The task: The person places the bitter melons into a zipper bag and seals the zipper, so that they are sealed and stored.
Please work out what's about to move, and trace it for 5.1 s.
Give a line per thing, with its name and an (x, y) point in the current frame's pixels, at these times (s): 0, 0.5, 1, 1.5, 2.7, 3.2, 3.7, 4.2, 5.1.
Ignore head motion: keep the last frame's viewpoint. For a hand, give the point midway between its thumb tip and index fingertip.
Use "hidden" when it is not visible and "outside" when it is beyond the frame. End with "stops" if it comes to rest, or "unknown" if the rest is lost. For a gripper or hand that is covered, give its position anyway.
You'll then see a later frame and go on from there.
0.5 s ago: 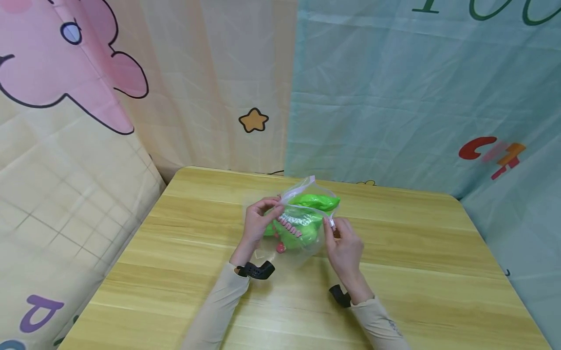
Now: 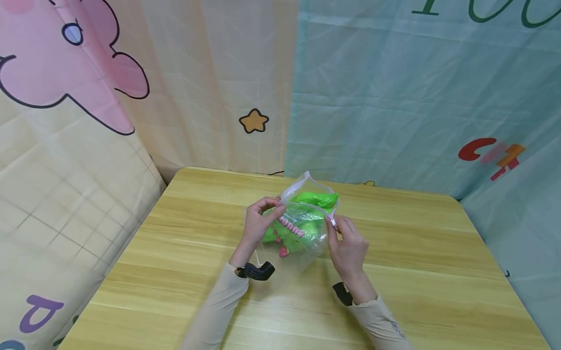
clear zipper bag with bitter melons: (296, 228) (297, 232) (296, 237) (297, 240) (297, 251) (295, 255) (294, 252) (294, 248) (293, 246)
left hand: (280, 207) (281, 213) (280, 214) (279, 201) (267, 195) (267, 196) (260, 195) (255, 192) (249, 191)
right hand: (327, 221) (331, 217) (331, 218) (331, 222) (332, 229) (330, 230) (338, 222) (346, 217) (349, 210)

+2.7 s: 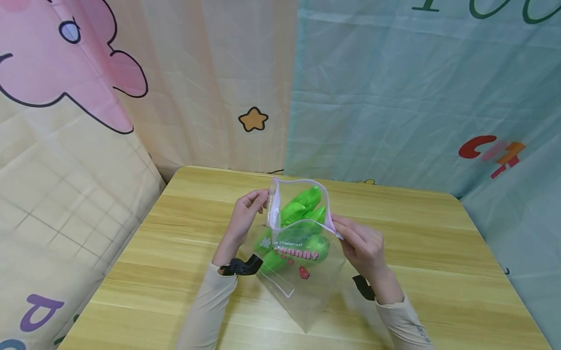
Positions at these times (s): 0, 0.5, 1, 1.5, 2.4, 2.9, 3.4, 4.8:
left hand: (267, 193) (266, 195) (259, 194) (254, 191) (249, 190) (247, 192) (245, 193) (299, 177)
right hand: (332, 228) (330, 228) (338, 221) (346, 216) (349, 209) (352, 206) (349, 203) (343, 203)

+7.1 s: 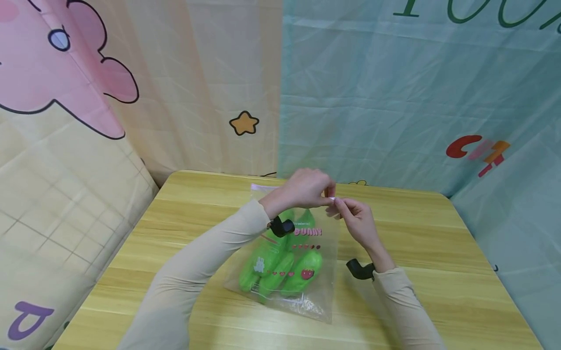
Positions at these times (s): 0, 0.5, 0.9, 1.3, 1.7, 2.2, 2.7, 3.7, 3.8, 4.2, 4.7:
left hand: (331, 203) (330, 202) (329, 201) (328, 202) (330, 203) (328, 203) (323, 203) (315, 202) (314, 202) (309, 200) (303, 199)
right hand: (331, 205) (331, 204) (331, 205) (331, 205) (332, 205) (334, 204) (337, 204) (342, 206) (342, 206) (344, 206) (347, 207)

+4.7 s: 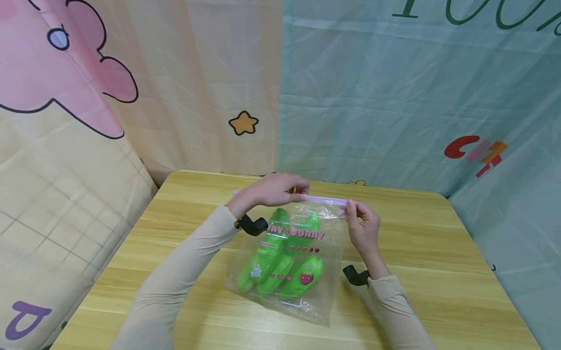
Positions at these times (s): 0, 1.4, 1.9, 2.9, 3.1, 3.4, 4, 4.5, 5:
clear zipper bag with bitter melons: (285, 256) (287, 255) (290, 255) (293, 256) stops
left hand: (302, 199) (285, 199) (278, 199) (262, 199) (260, 198) (257, 197) stops
right hand: (346, 207) (351, 209) (353, 210) (354, 209) (356, 209) (359, 208) (363, 209) (358, 208) (349, 206)

